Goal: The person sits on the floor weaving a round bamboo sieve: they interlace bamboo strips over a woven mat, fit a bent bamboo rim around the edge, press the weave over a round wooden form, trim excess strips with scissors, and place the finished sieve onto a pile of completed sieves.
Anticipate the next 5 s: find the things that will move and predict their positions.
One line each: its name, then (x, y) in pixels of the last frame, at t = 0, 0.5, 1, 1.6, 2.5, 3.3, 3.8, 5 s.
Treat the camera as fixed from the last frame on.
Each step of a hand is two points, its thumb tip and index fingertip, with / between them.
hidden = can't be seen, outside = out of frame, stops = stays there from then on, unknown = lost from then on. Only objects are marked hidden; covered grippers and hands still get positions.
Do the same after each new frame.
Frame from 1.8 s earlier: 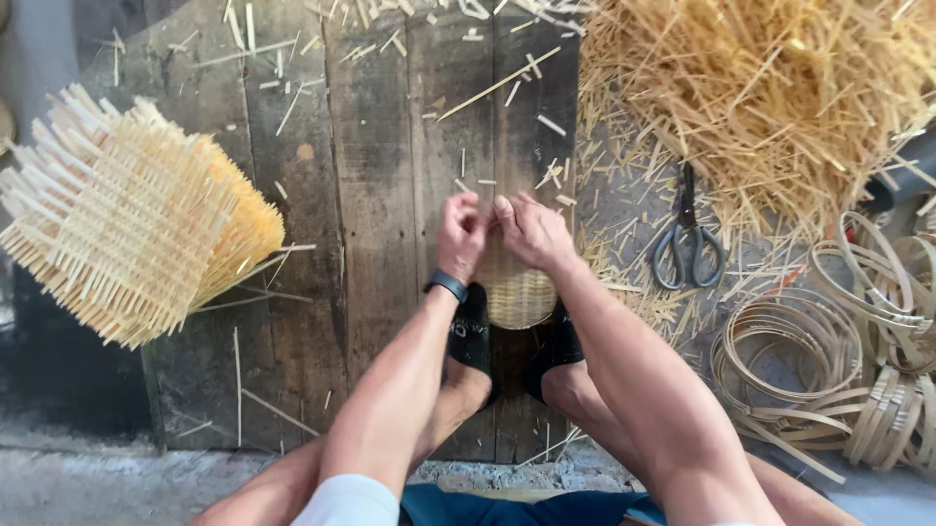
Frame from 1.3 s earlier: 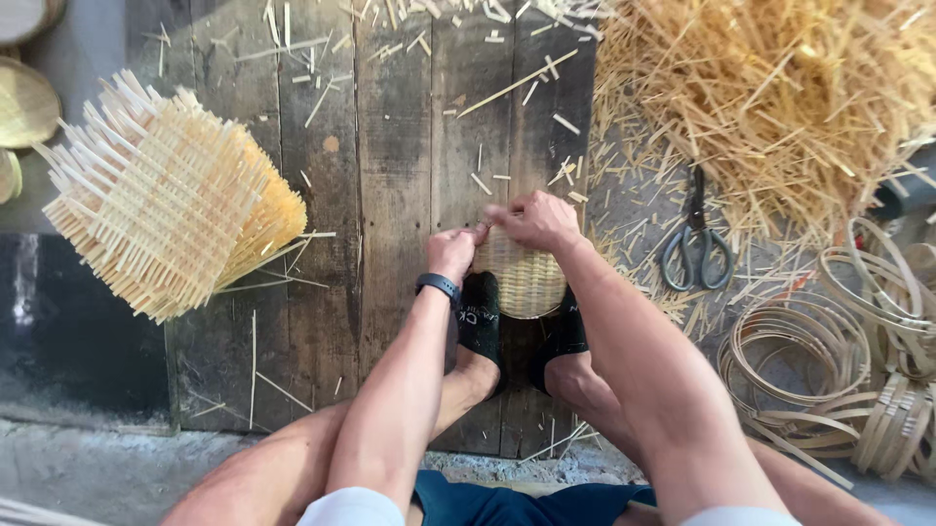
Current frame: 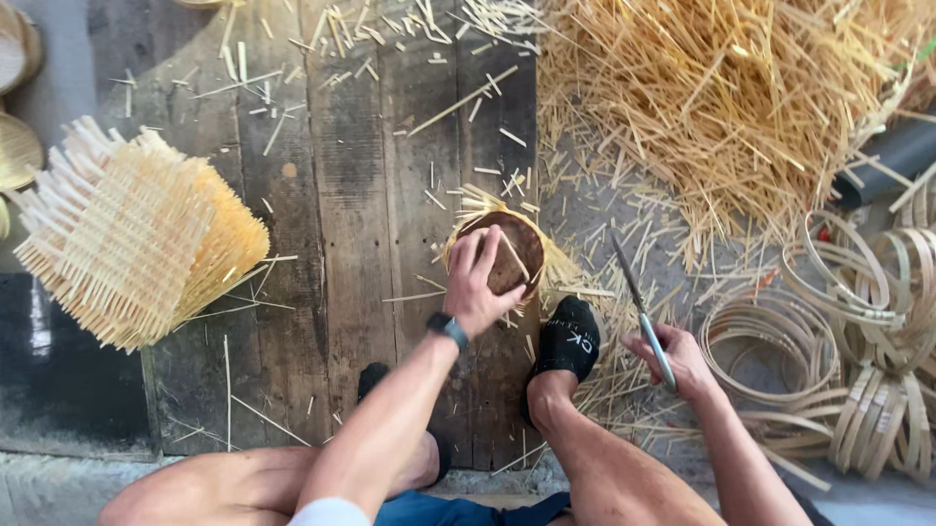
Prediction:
large metal scissors: (642, 313) (559, 286) (559, 281) (591, 276) (596, 257) (576, 256) (583, 258) (568, 251)
left hand: (519, 289)/(492, 223) (518, 279)/(497, 225) (508, 287)/(510, 236) (540, 286)/(493, 231) (515, 298)/(513, 235) (520, 293)/(501, 242) (500, 301)/(507, 247) (499, 289)/(502, 237)
right hand: (624, 339)/(637, 348) (542, 310)/(548, 330) (544, 309)/(565, 336) (601, 299)/(631, 294) (619, 272)/(632, 262) (586, 274)/(615, 249) (593, 270)/(610, 241) (579, 276)/(608, 250)

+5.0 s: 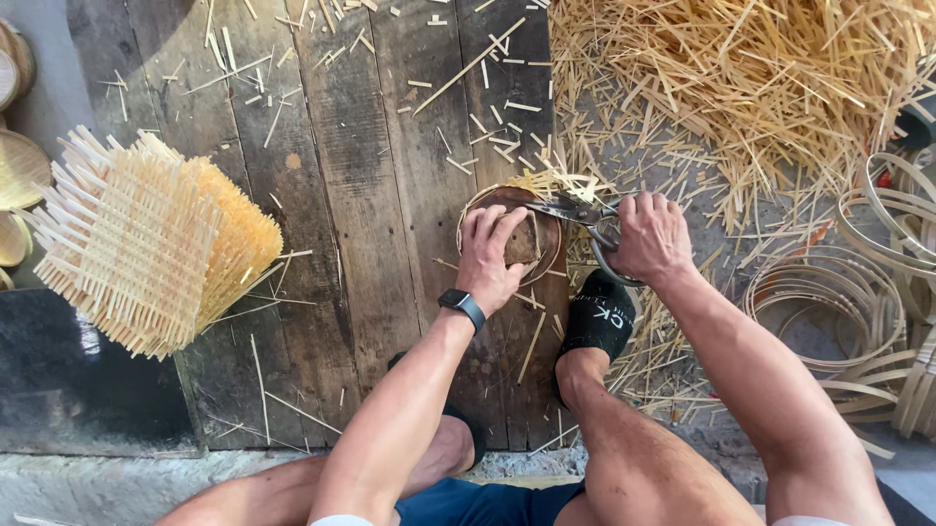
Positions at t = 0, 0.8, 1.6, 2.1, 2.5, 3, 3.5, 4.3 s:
large metal scissors: (594, 218) (604, 218) (683, 199) stops
round wooden form with block handle: (512, 235) (518, 245) (532, 262) (530, 253) (529, 253) (528, 247) (527, 249) (547, 256)
round woven bamboo sieve: (510, 235) (517, 244) (534, 255) (529, 251) (527, 252) (528, 248) (527, 249) (535, 231)
left hand: (522, 265)/(522, 209) (531, 279)/(545, 236) (539, 213)/(531, 201) (484, 198)/(479, 198) (489, 235)/(479, 227) (501, 266)/(504, 261) (508, 279)/(502, 265) (514, 219)/(516, 207)
right hand: (607, 244)/(638, 213) (612, 246)/(646, 209) (576, 246)/(578, 237) (566, 252)/(569, 252) (567, 255)/(568, 256) (558, 267)/(553, 281) (556, 271)/(553, 280) (530, 263)/(560, 244)

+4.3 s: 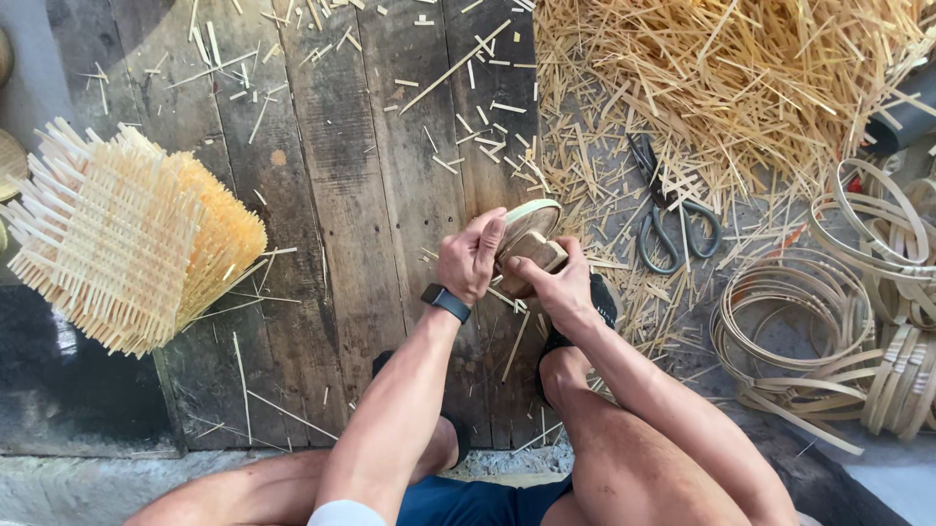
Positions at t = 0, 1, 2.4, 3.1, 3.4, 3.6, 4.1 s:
round wooden form with block handle: (531, 256) (544, 286) (503, 245) (485, 222) (483, 225) hidden hidden
round woven bamboo sieve: (519, 231) (433, 228) hidden hidden hidden hidden hidden
square woven bamboo mat: (111, 237) (111, 237) (111, 237) (87, 215) (147, 108) (455, 211) (482, 241)
left hand: (498, 219)/(501, 208) (381, 179)/(417, 186) (469, 222)/(474, 217) (168, 263)/(150, 241) (181, 202)/(188, 200) (475, 283)/(481, 262) (491, 254)/(510, 179)
right hand: (514, 262)/(544, 245) (563, 293)/(562, 270) (567, 232)/(535, 227) (545, 233)/(536, 238) (568, 218)/(545, 221) (609, 218)/(555, 226) (542, 266)/(555, 229)

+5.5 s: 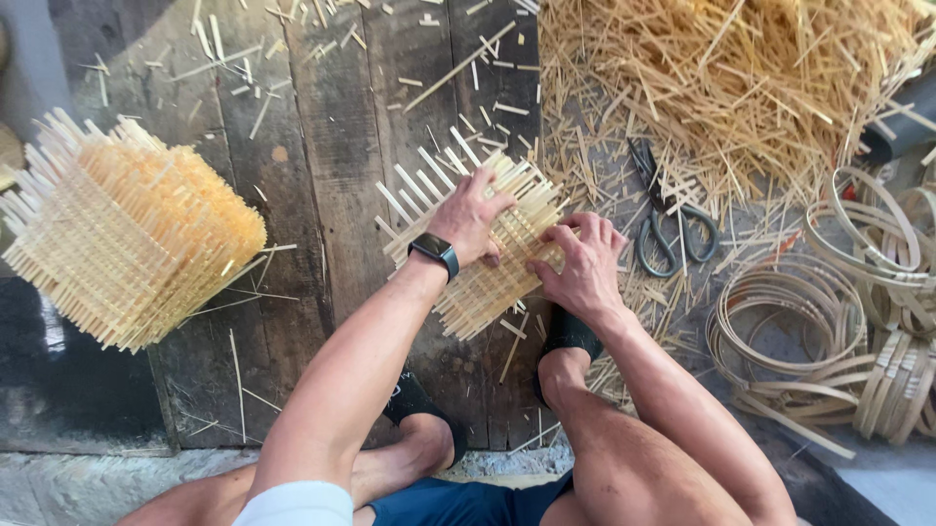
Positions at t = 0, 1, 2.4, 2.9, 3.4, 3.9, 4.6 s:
bent bamboo rim hoop: hidden hidden (788, 320) (779, 316) (616, 290) (561, 358) (544, 292)
left hand: (495, 246)/(509, 199) (433, 235)/(400, 216) (506, 330)/(496, 323) (600, 355)/(591, 324) (601, 294)/(616, 286) (504, 208)/(523, 289) (470, 220)/(491, 240)
right hand: (533, 269)/(545, 234) (536, 238)/(553, 219) (708, 303)/(728, 298) (722, 303)/(734, 299) (639, 351)/(673, 326) (547, 296)/(520, 275) (623, 215)/(587, 242)

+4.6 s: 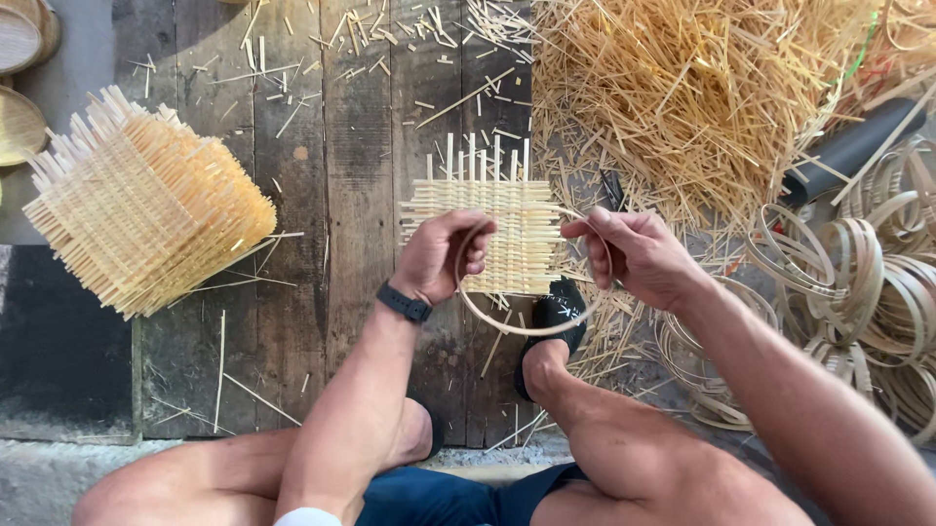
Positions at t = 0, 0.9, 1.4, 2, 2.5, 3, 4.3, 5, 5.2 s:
square woven bamboo mat: (483, 234) (483, 234) (483, 234) (483, 234) (483, 234) (483, 234) (478, 238) (482, 239) (502, 229)
bent bamboo rim hoop: (529, 272) (482, 216) (478, 232) (479, 240) (479, 239) (480, 239) (483, 245) hidden hidden
left hand: (474, 206)/(488, 226) (406, 171)/(407, 205) (417, 195)/(427, 209) (436, 231)/(429, 226) (437, 230)/(430, 224) (436, 231)/(429, 225) (479, 196)/(478, 198) (495, 228)/(477, 209) (492, 267)/(497, 248)
right hand: (595, 209)/(566, 234) (574, 192)/(552, 242) (539, 223)/(539, 219) (526, 233)/(531, 226) (526, 229)/(532, 224) (521, 228)/(525, 225) (486, 197)/(483, 186) (618, 206)/(626, 204) (664, 258)/(671, 254)

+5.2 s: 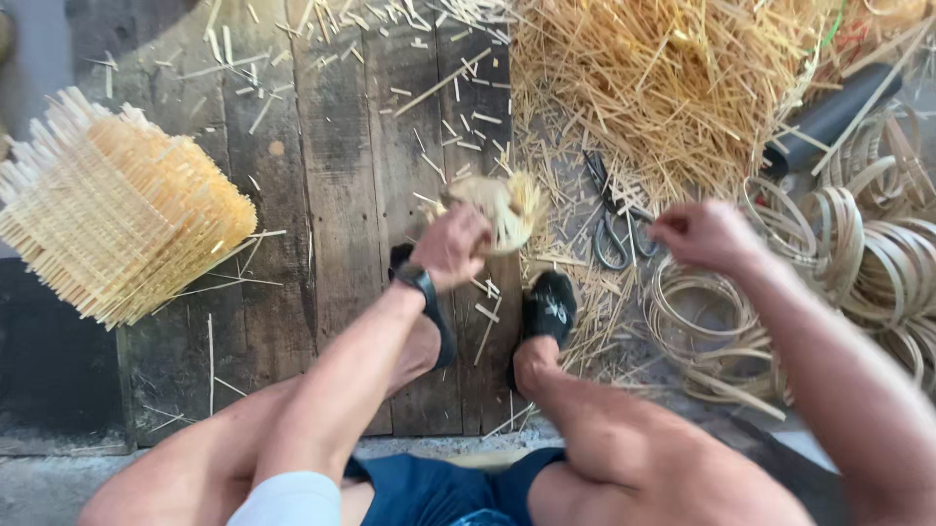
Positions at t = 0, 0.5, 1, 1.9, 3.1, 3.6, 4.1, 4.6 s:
large metal scissors: (614, 210) (609, 219) (593, 266) (556, 230) (556, 231) (555, 231) (545, 230) (539, 228)
square woven bamboo mat: (487, 215) (473, 230) (480, 224) (476, 230) (480, 236) (478, 227) (480, 233) (479, 239)
left hand: (479, 254)/(484, 235) (500, 278)/(471, 211) (497, 280)/(504, 208) (469, 264)/(490, 209) (468, 283)/(501, 218) (499, 271)/(466, 206) (479, 277)/(488, 216) (460, 275)/(501, 232)
right hand: (650, 236)/(658, 231) (598, 256)/(619, 236) (578, 284)/(603, 278) (568, 237)/(588, 227) (570, 238)/(585, 227) (559, 243)/(582, 221) (558, 240)/(578, 220) (554, 249)/(574, 222)

